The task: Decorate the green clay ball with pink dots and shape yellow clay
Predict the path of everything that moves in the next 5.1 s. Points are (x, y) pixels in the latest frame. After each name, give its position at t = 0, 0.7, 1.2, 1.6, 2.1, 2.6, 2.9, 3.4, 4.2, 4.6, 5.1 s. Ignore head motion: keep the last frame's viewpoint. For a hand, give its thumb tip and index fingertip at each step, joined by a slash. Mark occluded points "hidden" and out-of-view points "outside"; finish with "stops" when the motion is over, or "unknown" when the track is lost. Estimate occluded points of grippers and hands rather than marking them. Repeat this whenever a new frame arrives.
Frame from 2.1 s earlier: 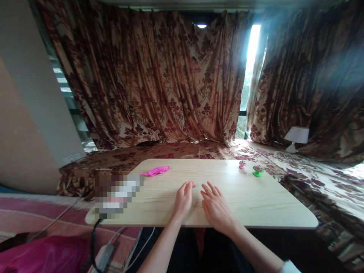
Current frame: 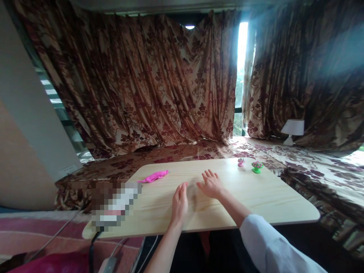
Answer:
yellow clay ball: (216, 199) (212, 191) hidden hidden hidden hidden (211, 191) hidden hidden (213, 210) (218, 193)
right hand: (200, 182)/(202, 174) (204, 180)/(206, 172) (199, 199)/(198, 190) (213, 195)/(210, 184) (200, 181)/(203, 173) (202, 210)/(197, 198) (204, 183)/(207, 175) (197, 190)/(197, 181) (195, 182)/(199, 174) (213, 213)/(206, 199) (213, 191)/(212, 179)

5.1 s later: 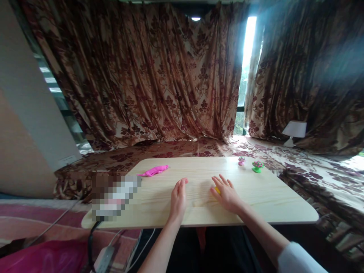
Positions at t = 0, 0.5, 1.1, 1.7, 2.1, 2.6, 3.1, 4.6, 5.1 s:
yellow clay ball: (218, 190) hidden hidden hidden (217, 197) (218, 199) (219, 202) hidden hidden
right hand: (213, 188)/(213, 177) (201, 179)/(205, 171) (198, 185)/(201, 178) (200, 195)/(195, 191) (216, 195)/(212, 188) (214, 199)/(209, 189) (219, 196)/(215, 187) (201, 186)/(205, 175) (205, 205)/(199, 192)

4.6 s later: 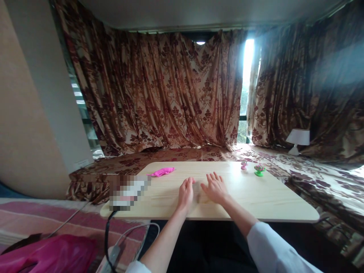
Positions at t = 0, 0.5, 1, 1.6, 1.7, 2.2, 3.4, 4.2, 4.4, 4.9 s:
yellow clay ball: hidden hidden hidden (225, 201) (225, 201) (224, 198) stops
smartphone with black cable: (129, 192) (129, 192) (129, 192) (129, 192) (129, 192) (129, 192) hidden (126, 187) (124, 195) (125, 203)
right hand: (204, 184)/(208, 175) (208, 200)/(203, 189) (218, 203)/(212, 193) (226, 202)/(220, 191) (215, 208)/(208, 196) (223, 191)/(220, 183) (217, 193)/(216, 188) (215, 195)/(216, 188) stops

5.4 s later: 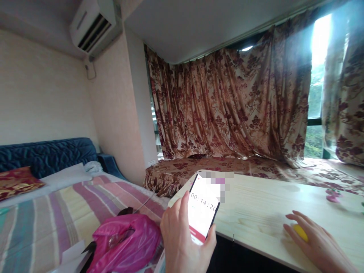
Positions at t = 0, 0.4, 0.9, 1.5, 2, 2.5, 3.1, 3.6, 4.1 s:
smartphone with black cable: (202, 208) (202, 207) (192, 189) (194, 192) stops
left hand: (206, 221)/(186, 193) (207, 221)/(187, 193) (193, 199)/(184, 179) (198, 195)/(190, 181) (253, 204)/(248, 190) (257, 212)/(255, 202) stops
right hand: (288, 229)/(287, 218) (288, 229)/(287, 218) (288, 229)/(288, 218) (292, 229)/(288, 218) (283, 210)/(283, 206) (280, 204)/(281, 198) (276, 203)/(279, 198) (273, 208)/(273, 201) (292, 235)/(280, 217)

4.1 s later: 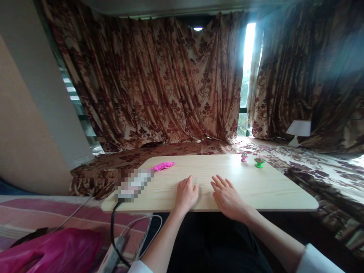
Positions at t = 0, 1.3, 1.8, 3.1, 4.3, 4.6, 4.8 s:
right hand: (215, 193)/(210, 183) (224, 192)/(220, 181) (220, 176)/(221, 171) (218, 175)/(219, 172) (205, 181)/(205, 174) (222, 179)/(220, 174) (222, 194)/(216, 184)

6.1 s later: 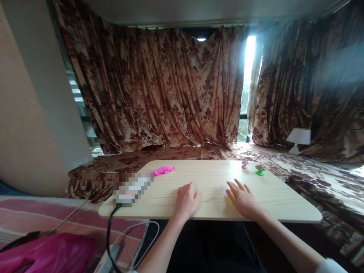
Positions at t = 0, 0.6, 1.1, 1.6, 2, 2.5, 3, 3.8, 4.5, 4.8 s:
right hand: (228, 189)/(226, 182) (215, 182)/(217, 176) (206, 188)/(205, 181) (231, 206)/(225, 192) (212, 183)/(213, 177) (207, 192)/(205, 184) (229, 205)/(223, 193) (216, 201)/(211, 190) (213, 200)/(209, 188) (210, 180)/(213, 176)

